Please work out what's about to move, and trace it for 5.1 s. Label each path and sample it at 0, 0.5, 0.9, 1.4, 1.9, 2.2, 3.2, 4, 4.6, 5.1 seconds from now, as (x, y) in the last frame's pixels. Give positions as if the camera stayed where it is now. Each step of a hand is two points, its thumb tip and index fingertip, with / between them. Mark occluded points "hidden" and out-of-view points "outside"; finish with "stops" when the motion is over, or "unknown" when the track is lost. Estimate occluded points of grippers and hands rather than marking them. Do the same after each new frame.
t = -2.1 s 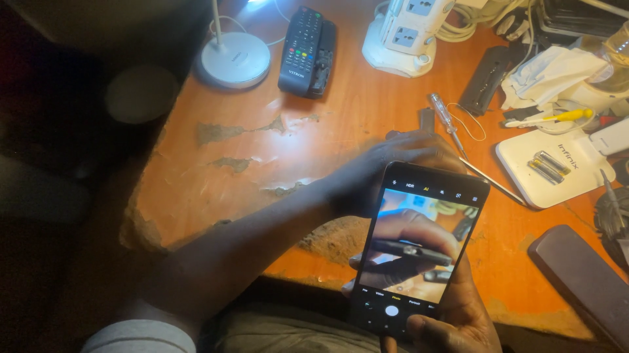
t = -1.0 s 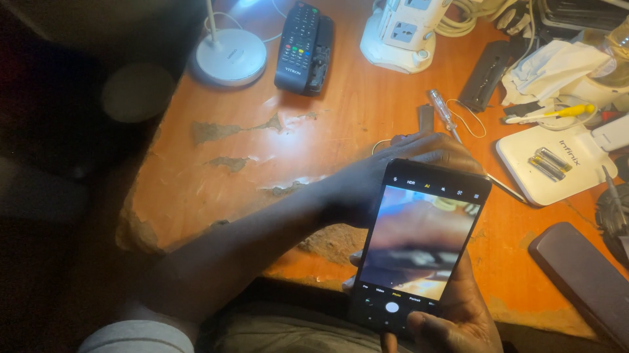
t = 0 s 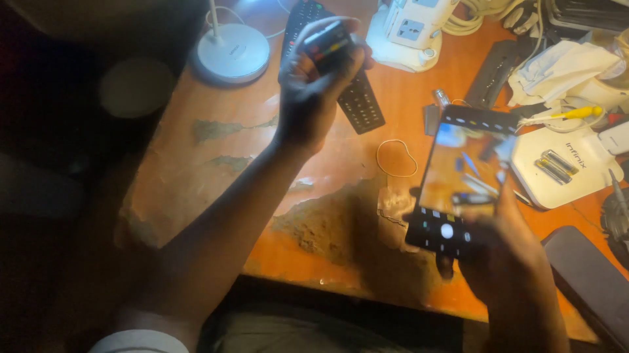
black smartphone: (462, 181) (414, 133) (400, 103) stops
long black remote control: (346, 80) (319, 76) (337, 87) (366, 147) (408, 119) (413, 126) (382, 64) (377, 68) (376, 75) (370, 69)
blue AAA battery: hidden hidden hidden hidden hidden hidden (372, 120) hidden hidden (370, 107)
left hand: (360, 58)/(351, 30) (338, 44)/(323, 25) (336, 47)/(342, 31) (381, 85)/(385, 75) (374, 96)/(409, 131) (381, 115)/(408, 137) (360, 63)/(408, 88) (363, 69)/(397, 105) (358, 76)/(389, 112) (352, 72)/(387, 100)
right hand: (461, 214)/(451, 163) (424, 132)/(397, 147) (425, 144)/(426, 120) (365, 121)/(368, 80) (452, 83)/(451, 81) (446, 79)/(440, 83) (398, 114)/(391, 110) (373, 135)/(378, 117) (373, 139)/(370, 116) (373, 135)/(366, 124)

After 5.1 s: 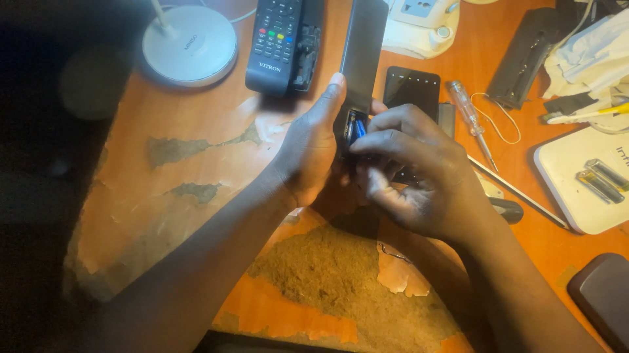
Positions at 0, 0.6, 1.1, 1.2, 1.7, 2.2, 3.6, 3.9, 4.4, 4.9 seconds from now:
long black remote control: (361, 71) (362, 63) (365, 65) (366, 65) (355, 65) (366, 68) (373, 76) (372, 74) (352, 64) (352, 68)
blue AAA battery: (361, 128) (380, 118) (415, 120) hidden hidden hidden hidden hidden hidden hidden
blue AAA battery: (351, 130) (346, 134) (347, 135) (348, 134) (350, 135) (356, 148) (360, 138) (368, 139) (379, 142) (395, 123)
left hand: (336, 76)/(386, 113) (337, 69)/(385, 113) (336, 72)/(394, 104) (338, 73)/(393, 103) (345, 77)/(381, 136) (356, 90)/(373, 127) (354, 85)/(389, 115) (379, 107)/(380, 90) (346, 74)/(377, 98) (340, 72)/(381, 100)
right hand: (367, 166)/(355, 153) (388, 133)/(402, 124) (420, 111)/(413, 99) (412, 112)/(414, 106) (385, 136)/(363, 121) (387, 130)/(367, 129) (354, 149)/(381, 143) (364, 142)/(367, 134) (385, 130)/(380, 132) (410, 117)/(403, 111)

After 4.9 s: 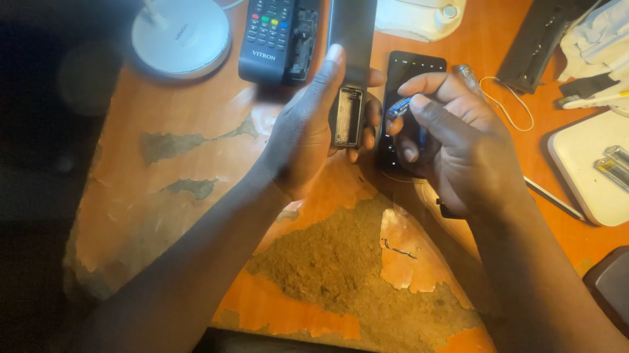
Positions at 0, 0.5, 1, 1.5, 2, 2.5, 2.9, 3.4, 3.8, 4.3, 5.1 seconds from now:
long black remote control: (352, 49) (333, 47) (347, 56) (348, 52) (341, 51) (341, 55) (353, 62) (371, 63) (372, 62) (359, 52) (379, 57)
blue AAA battery: hidden hidden hidden hidden hidden hidden hidden (402, 159) (425, 136) (423, 108) (390, 109)
blue AAA battery: (399, 109) (364, 128) (366, 137) (384, 114) (367, 125) (352, 126) (358, 124) (361, 128) (364, 131) (370, 118) (370, 128)
left hand: (338, 54)/(384, 84) (316, 54)/(366, 78) (321, 53)/(387, 75) (306, 49)/(385, 63) (301, 44)/(381, 62) (301, 54)/(378, 73) (317, 61)/(382, 82) (334, 76)/(394, 101) (340, 63)/(398, 79) (369, 122)/(381, 77) (371, 78)/(378, 69)
right hand: (415, 102)/(408, 96) (383, 128)/(363, 120) (368, 150)/(381, 146) (411, 113)/(399, 104) (387, 142)/(383, 129) (355, 157)/(362, 155) (359, 154)/(373, 134) (369, 141)/(379, 134) (406, 139)/(410, 115) (413, 127)/(444, 75) (407, 111)/(389, 99)

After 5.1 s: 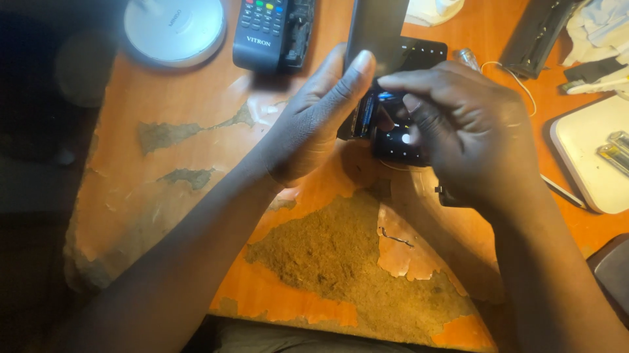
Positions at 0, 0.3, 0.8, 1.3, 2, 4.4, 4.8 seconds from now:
black smartphone: (410, 101) (410, 101) (410, 101) (410, 101) (410, 101) (397, 140) (398, 133)
long black remote control: (376, 41) (389, 53) (352, 46) (356, 45) (354, 42) hidden hidden
blue AAA battery: (388, 96) (385, 112) (369, 111) (353, 109) (345, 116) hidden hidden
left hand: (368, 62)/(376, 55) (378, 66)/(391, 93) (344, 50)/(369, 76) (357, 79)/(377, 46) (360, 84)/(372, 32) (373, 105)/(394, 90) (344, 103)/(341, 116)
right hand: (406, 98)/(388, 86) (381, 114)/(403, 105) (363, 117)/(358, 97) (410, 91)/(396, 84) (409, 121)/(444, 83) (448, 202)/(338, 183) (446, 177)/(360, 138)

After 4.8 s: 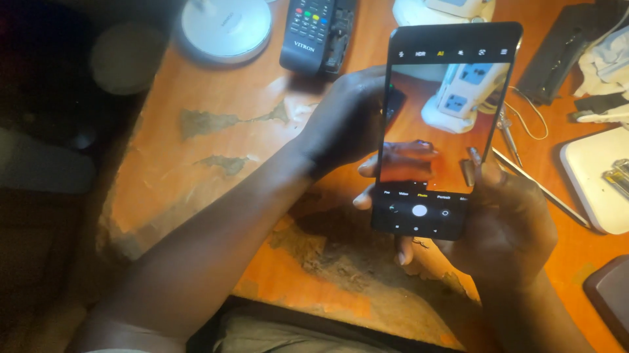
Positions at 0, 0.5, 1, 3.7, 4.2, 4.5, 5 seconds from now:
black smartphone: (442, 132) (444, 135) (441, 135) hidden hidden hidden (454, 320)
long black remote control: hidden hidden hidden (417, 198) (418, 192) (417, 188) (413, 182)
left hand: (377, 110)/(376, 120) (392, 98)/(396, 106) (393, 96)/(414, 93) (435, 243)/(446, 229) (437, 238)/(456, 235) (428, 228)/(453, 228) (441, 299)/(455, 239)
right hand: (486, 171)/(403, 137) (477, 177)/(404, 135) (467, 181)/(398, 154) unknown

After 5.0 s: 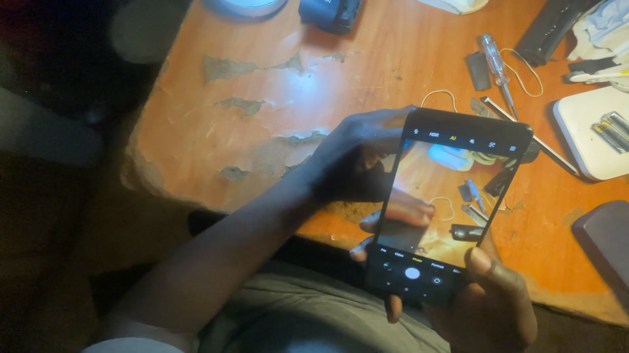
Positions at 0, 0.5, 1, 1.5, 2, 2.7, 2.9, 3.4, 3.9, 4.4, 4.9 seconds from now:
black smartphone: (444, 209) (435, 214) (417, 217) (408, 216) (407, 216) (407, 216) (430, 214) (442, 143) (415, 116) stops
long black remote control: (412, 102) (409, 95) (402, 93) (396, 86) (396, 87) (396, 87) (388, 92) (366, 20) (346, 22) (350, 20) (361, 39)
left hand: (434, 212)/(448, 149) (422, 145)/(438, 125) (426, 214)/(439, 127) (426, 213)/(435, 126) (427, 209)/(438, 125) (429, 211)/(436, 124) (399, 101)/(411, 81) outside outside outside outside/(413, 7)
right hand: (471, 254)/(418, 212) (459, 264)/(388, 265) (440, 265)/(387, 204) (428, 265)/(363, 199) (428, 261)/(368, 199) (428, 261)/(374, 191) (456, 262)/(382, 212) (451, 137)/(432, 154) (455, 164)/(457, 123) (382, 108)/(370, 83) (353, 116)/(354, 105)

